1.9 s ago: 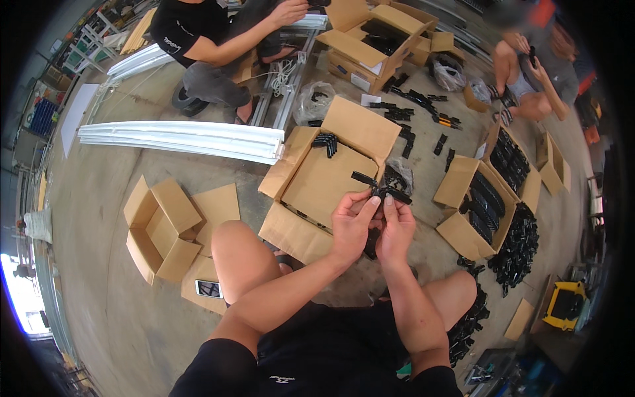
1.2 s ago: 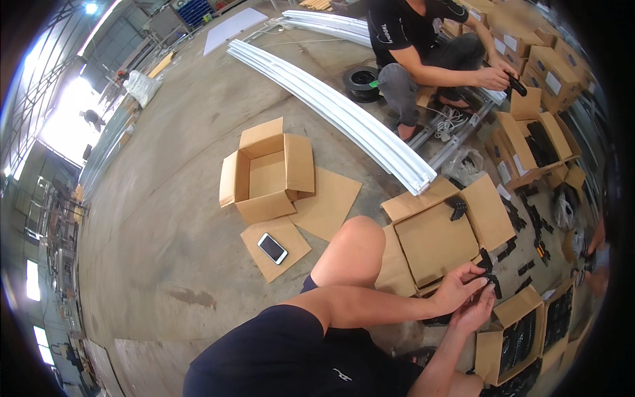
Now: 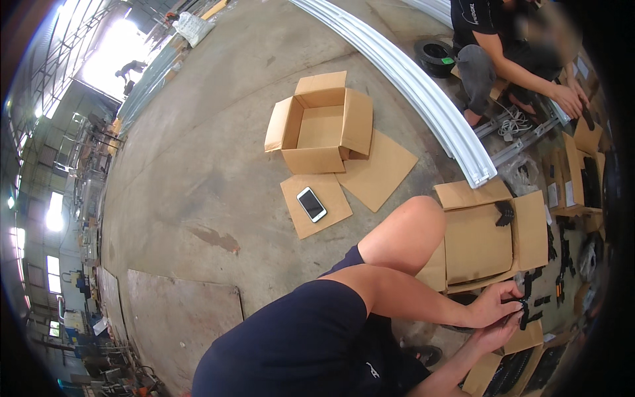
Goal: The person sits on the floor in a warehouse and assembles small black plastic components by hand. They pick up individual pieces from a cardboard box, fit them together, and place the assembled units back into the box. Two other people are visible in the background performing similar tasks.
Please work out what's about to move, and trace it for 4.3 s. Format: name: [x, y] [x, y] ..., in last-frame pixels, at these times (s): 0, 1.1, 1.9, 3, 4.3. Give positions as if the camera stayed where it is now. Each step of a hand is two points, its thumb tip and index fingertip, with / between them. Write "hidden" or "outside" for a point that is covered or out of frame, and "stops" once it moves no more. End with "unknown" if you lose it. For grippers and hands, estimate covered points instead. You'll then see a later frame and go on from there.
black pipe joint assembly: [525, 301] [523, 293] [508, 313] [505, 243] [519, 220]
pair of black joint halves: [554, 251] [554, 251] [554, 251] [554, 251] [540, 244]
left hand: [518, 305]/[518, 300] [516, 294]/[518, 287] [515, 295]/[512, 307] [517, 228]/[509, 217] [534, 231]/[507, 229]
right hand: [521, 314]/[517, 301] [519, 314]/[523, 309] [502, 323]/[522, 308] [526, 297]/[528, 301] [535, 260]/[541, 253]

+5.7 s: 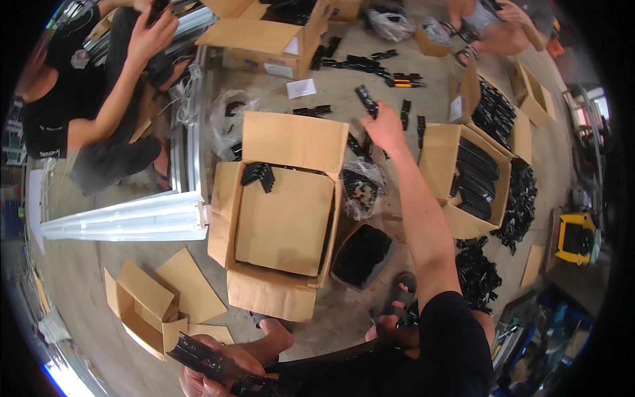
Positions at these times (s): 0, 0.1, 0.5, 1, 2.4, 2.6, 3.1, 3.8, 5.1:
black pipe joint assembly: [220, 369] [233, 373] [214, 367] [182, 311] [208, 362] [232, 356] [244, 361] [332, 381] [361, 366]
pair of black joint halves: [368, 102] [347, 111] [295, 233] stops
black joint half: [405, 114] [405, 114] [405, 114] [385, 114] [368, 122] [324, 166] [341, 205] [348, 373] [370, 354]
black joint half: [367, 145] [367, 145] [367, 145] [367, 145] [367, 125] [324, 168] [314, 202] stops
black joint half: [355, 147] [355, 147] [355, 147] [355, 147] [366, 125] [322, 169] [288, 216] stops
left hand: [209, 386]/[214, 337] [221, 394]/[224, 340] [216, 391]/[218, 343] [198, 338]/[202, 311] [204, 381]/[205, 340] [205, 368]/[215, 320] [217, 369]/[230, 330] outside/[333, 365] [356, 372]/[356, 343]
right hand: [364, 120]/[370, 116] [350, 130]/[356, 120] [378, 110]/[393, 105] [372, 124]/[394, 107] [365, 133]/[372, 115] [327, 178]/[331, 157] [338, 179]/[338, 175] [403, 375]/[402, 353] [366, 379]/[376, 362]

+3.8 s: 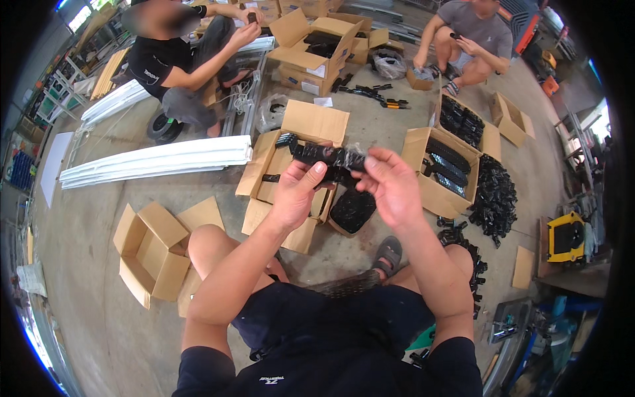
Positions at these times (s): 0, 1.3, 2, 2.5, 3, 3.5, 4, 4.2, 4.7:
black pipe joint assembly: [327, 164] [347, 190] [346, 190] [339, 187] [317, 184] [325, 188] [325, 180] stops
black joint half: [337, 157] [352, 159] [346, 161] [334, 160] [302, 157] [311, 174] [312, 167] [310, 163] hidden
left hand: [322, 164]/[329, 147] [344, 206]/[344, 185] [345, 204]/[345, 187] [336, 190]/[336, 181] [318, 174]/[321, 173] [329, 195]/[322, 179] [323, 191]/[317, 180] [325, 191]/[320, 180] [327, 192]/[324, 180]
right hand: [370, 158]/[368, 152] [350, 193]/[355, 167] [345, 190]/[351, 171] [359, 158]/[355, 153] [345, 221]/[347, 220] [346, 223]/[344, 220] [350, 166]/[350, 162] [341, 174]/[341, 167] [337, 185]/[332, 177]

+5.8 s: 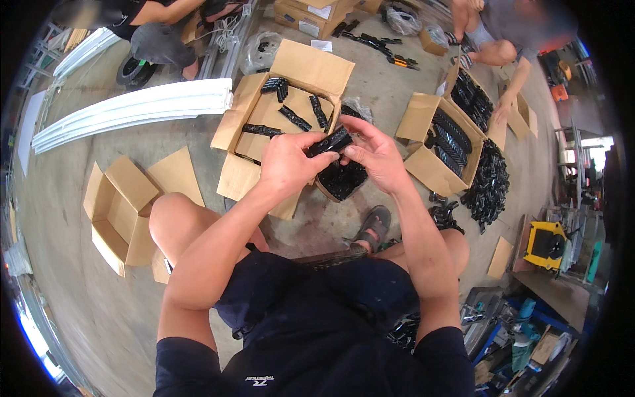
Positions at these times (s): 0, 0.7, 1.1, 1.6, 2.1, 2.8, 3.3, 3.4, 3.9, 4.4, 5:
black pipe joint assembly: [329, 145] [337, 138] [338, 141] [344, 141] [333, 138] [300, 122] [284, 95] [278, 91] [293, 102] [306, 128] [314, 163]
black joint half: [330, 143] [342, 133] [344, 131] [350, 131] [336, 122] [298, 107] [279, 84] [273, 79] [289, 88] [306, 112] [314, 151]
left hand: [331, 157]/[327, 141] [333, 145]/[334, 129] [334, 143]/[334, 131] [337, 146]/[336, 134] [327, 128]/[324, 120] [290, 114]/[286, 109] [272, 92]/[273, 87] [267, 87]/[268, 83] [282, 93]/[277, 91] [300, 117]/[295, 113] [308, 155]/[305, 150]
right hand: [346, 147]/[342, 124] [349, 137]/[347, 122] [349, 137]/[350, 120] [350, 134]/[354, 119] [362, 113]/[354, 114] [359, 131]/[361, 131] [345, 118]/[343, 118] [346, 119]/[345, 120] [376, 103]/[370, 99] [418, 111]/[403, 106] [380, 169]/[372, 161]

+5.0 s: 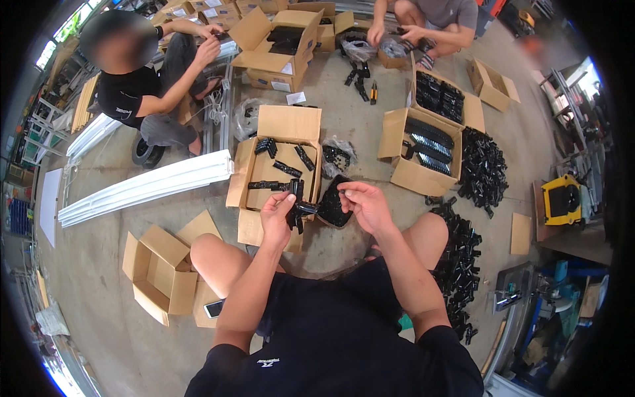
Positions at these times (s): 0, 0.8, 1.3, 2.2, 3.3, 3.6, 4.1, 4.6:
black pipe joint assembly: [299, 202] [313, 210] [319, 216] [317, 212] [314, 208] [315, 210] [319, 213] [321, 212]
black joint half: [297, 194] [312, 202] [320, 209] [316, 206] [313, 201] [316, 202] [319, 205] [321, 205]
left hand: [292, 197]/[290, 194] [307, 207]/[305, 203] [316, 215]/[312, 211] [314, 214]/[310, 209] [308, 206]/[305, 202] [312, 208]/[309, 204] [315, 211]/[312, 206] [316, 212]/[314, 207]
right hand: [348, 193]/[340, 189] [328, 209]/[327, 205] [325, 215]/[325, 213] [325, 214]/[326, 214] [330, 204]/[329, 203] [325, 212]/[324, 211] stops

